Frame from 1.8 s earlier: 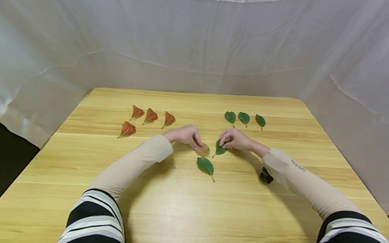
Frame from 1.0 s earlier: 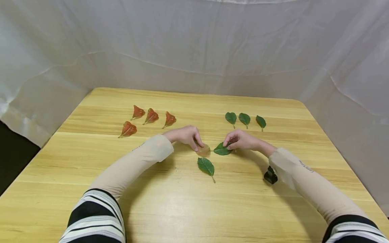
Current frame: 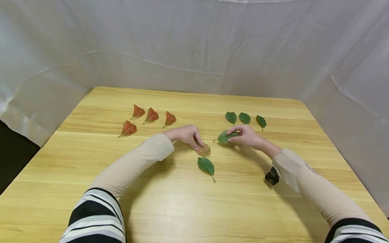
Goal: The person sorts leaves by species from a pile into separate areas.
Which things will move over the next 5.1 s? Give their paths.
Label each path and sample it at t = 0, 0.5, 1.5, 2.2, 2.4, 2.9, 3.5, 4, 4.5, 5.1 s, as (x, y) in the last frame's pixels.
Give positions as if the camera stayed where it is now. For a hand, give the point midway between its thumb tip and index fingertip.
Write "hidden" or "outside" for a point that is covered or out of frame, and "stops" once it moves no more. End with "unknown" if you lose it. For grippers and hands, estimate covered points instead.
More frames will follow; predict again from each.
green leaf: (226, 137) (228, 133) (236, 136) stops
right hand: (229, 138) (231, 133) (238, 134) (238, 138) (238, 139) (238, 137) (237, 134) (231, 141) (221, 152) (212, 163)

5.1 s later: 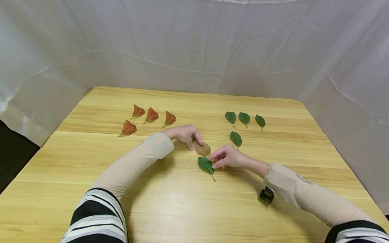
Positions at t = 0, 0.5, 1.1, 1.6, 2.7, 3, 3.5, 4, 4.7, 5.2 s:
red leaf with pale underside: (202, 149) (202, 149) (206, 147) (209, 141) (190, 124) (184, 123) (177, 124) (163, 123) (146, 127) (143, 132)
left hand: (200, 149) (199, 147) (200, 147) (202, 140) (192, 116) (186, 114) (178, 116) (165, 117) (150, 121) (147, 126)

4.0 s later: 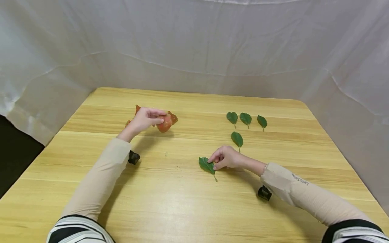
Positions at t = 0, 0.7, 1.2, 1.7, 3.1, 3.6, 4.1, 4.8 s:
red leaf with pale underside: (164, 123) (148, 127) (144, 132) stops
left hand: (167, 117) (151, 121) (148, 126) (150, 127) (162, 120) (173, 127) (184, 138) (193, 154)

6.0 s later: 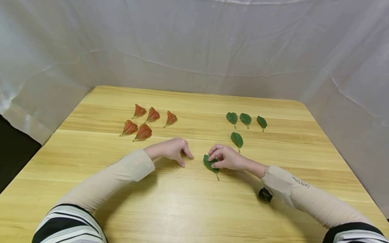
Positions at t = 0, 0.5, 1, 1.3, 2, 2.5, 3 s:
large green leaf: (211, 163) (211, 162) (213, 156) (217, 152) (233, 139) (247, 133) hidden
right hand: (211, 165) (211, 165) (214, 158) (218, 152) (235, 140) (249, 134) unknown

